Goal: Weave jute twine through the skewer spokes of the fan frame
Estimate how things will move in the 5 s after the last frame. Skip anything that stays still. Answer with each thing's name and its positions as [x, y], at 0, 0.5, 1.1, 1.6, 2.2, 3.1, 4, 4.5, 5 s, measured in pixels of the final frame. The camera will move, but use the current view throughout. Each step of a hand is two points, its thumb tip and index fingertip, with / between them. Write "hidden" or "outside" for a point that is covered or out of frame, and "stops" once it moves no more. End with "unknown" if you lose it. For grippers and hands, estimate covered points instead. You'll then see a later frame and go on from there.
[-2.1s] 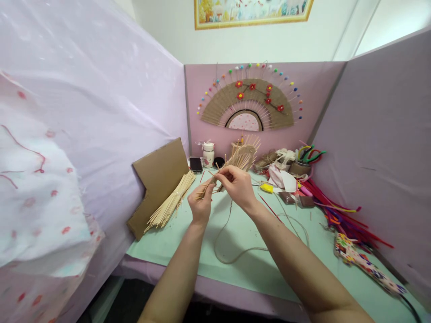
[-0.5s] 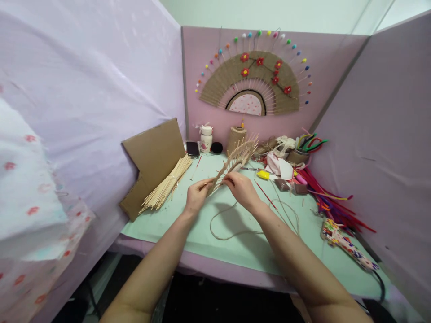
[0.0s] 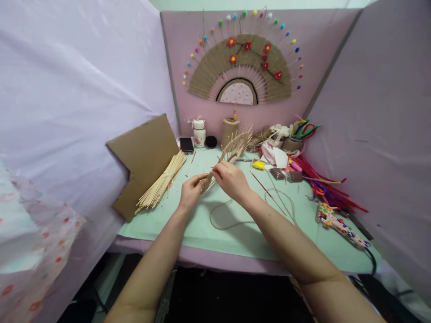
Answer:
semicircular skewer fan frame with woven jute: [229, 154] [226, 157] [226, 162] [227, 156] [225, 152] [230, 144] [227, 149] [223, 153] [220, 156]
loose strand of jute twine: [220, 228] [219, 228] [219, 229] [218, 228] [219, 227] [227, 222] [229, 210] [230, 210] [246, 214]
left hand: [208, 179]/[209, 175] [205, 181]/[207, 182] [207, 179]/[208, 174] [205, 177]/[207, 173] [203, 174]/[204, 164] [208, 169]/[210, 166] [209, 172]/[210, 162] [212, 160]/[213, 150] [208, 153]/[211, 152]

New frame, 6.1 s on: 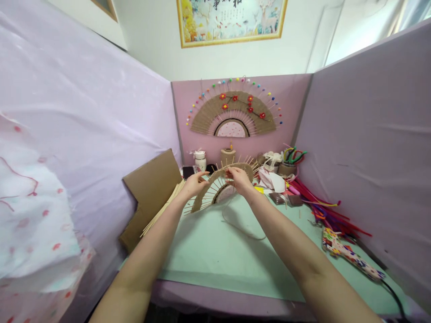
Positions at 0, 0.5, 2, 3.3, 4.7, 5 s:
loose strand of jute twine: [248, 233] [248, 234] [248, 231] [246, 217] [248, 215] [246, 202]
left hand: [207, 183]/[208, 173] [215, 171]/[216, 169] [216, 171]/[218, 165] [218, 169]/[218, 172] [224, 165]/[223, 167] [225, 169]/[224, 171]
right hand: [228, 168]/[226, 171] [228, 168]/[226, 170] [232, 167]/[231, 170] [230, 153]/[228, 155] [239, 165]/[238, 167] [240, 163]/[239, 164]

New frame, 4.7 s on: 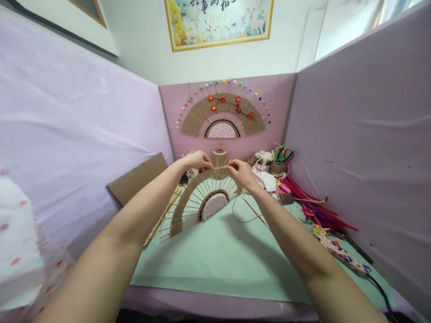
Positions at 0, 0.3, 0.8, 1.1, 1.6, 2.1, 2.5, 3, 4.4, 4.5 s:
loose strand of jute twine: [237, 216] [236, 203] [239, 210] [239, 213] [239, 214] [243, 215] [243, 217] [250, 217] [260, 215] [260, 215]
left hand: [212, 167]/[211, 169] [213, 171]/[212, 173] [213, 170]/[213, 173] [211, 170]/[213, 171] [222, 166]/[220, 169] [219, 165]/[218, 167] [221, 168]/[229, 166] [237, 165]/[238, 170] [233, 162]/[230, 151] [225, 162]/[222, 152]
right hand: [227, 167]/[226, 169] [229, 164]/[227, 166] [232, 161]/[230, 162] [231, 170]/[232, 170] [230, 172]/[233, 172] [238, 175]/[239, 177] [243, 177]/[245, 181] [246, 176]/[246, 179] [249, 181]/[249, 184] [249, 181]/[249, 184]

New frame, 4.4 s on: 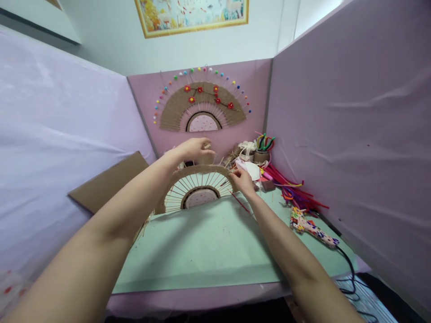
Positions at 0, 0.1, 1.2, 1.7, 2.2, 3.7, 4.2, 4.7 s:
semicircular skewer fan frame with woven jute: [199, 184] [198, 185] [203, 223] [202, 232] [201, 232] [206, 231] stops
colorful patterned hot glue gun: [310, 228] [310, 228] [310, 228] [310, 228] [310, 228] [319, 223] [287, 204] [256, 186]
loose strand of jute twine: [241, 206] [241, 206] [259, 236] stops
left hand: [212, 156]/[210, 145] [204, 157]/[201, 146] [189, 207]/[189, 207] [193, 206]/[201, 202] [202, 215]/[212, 207] [188, 206]/[191, 206] [186, 205]/[187, 201] [185, 207]/[188, 207]
right hand: [231, 173]/[232, 176] [231, 174]/[232, 176] [236, 189]/[236, 187] [204, 220]/[202, 213] [205, 214]/[202, 209] [321, 231]/[319, 219] unknown

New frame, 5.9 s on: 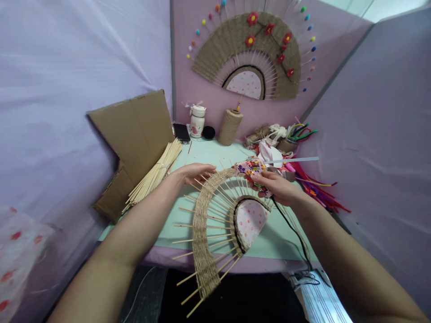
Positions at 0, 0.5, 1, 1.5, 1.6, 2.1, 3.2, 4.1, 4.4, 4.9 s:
colorful patterned hot glue gun: [255, 170] [252, 167] [246, 168] [244, 168] stops
left hand: [216, 169]/[216, 175] [219, 169]/[222, 173] [219, 176]/[222, 171] stops
right hand: [249, 177]/[248, 180] [245, 174]/[246, 178] [240, 171]/[241, 176] [239, 171]/[240, 178] stops

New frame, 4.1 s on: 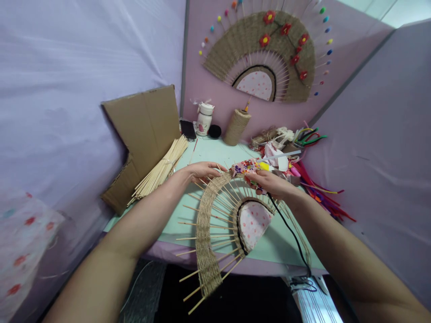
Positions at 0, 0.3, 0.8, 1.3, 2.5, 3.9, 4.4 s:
colorful patterned hot glue gun: [249, 169] [249, 169] [249, 169] [248, 169] [324, 222] [331, 229] [331, 229]
loose strand of jute twine: [297, 224] [297, 224] [297, 224] [297, 224] [297, 224] [277, 198] [291, 208]
left hand: [224, 178]/[227, 172] [224, 178]/[227, 172] [224, 178]/[227, 172] [224, 178]/[227, 172] [222, 174]/[219, 174] [222, 174]/[217, 176] [213, 172]/[214, 169]
right hand: [244, 172]/[247, 183] [243, 173]/[247, 183] [244, 173]/[248, 184] [244, 173]/[248, 183] [325, 226]/[324, 222] [258, 163]/[255, 163] [230, 180]/[224, 179]

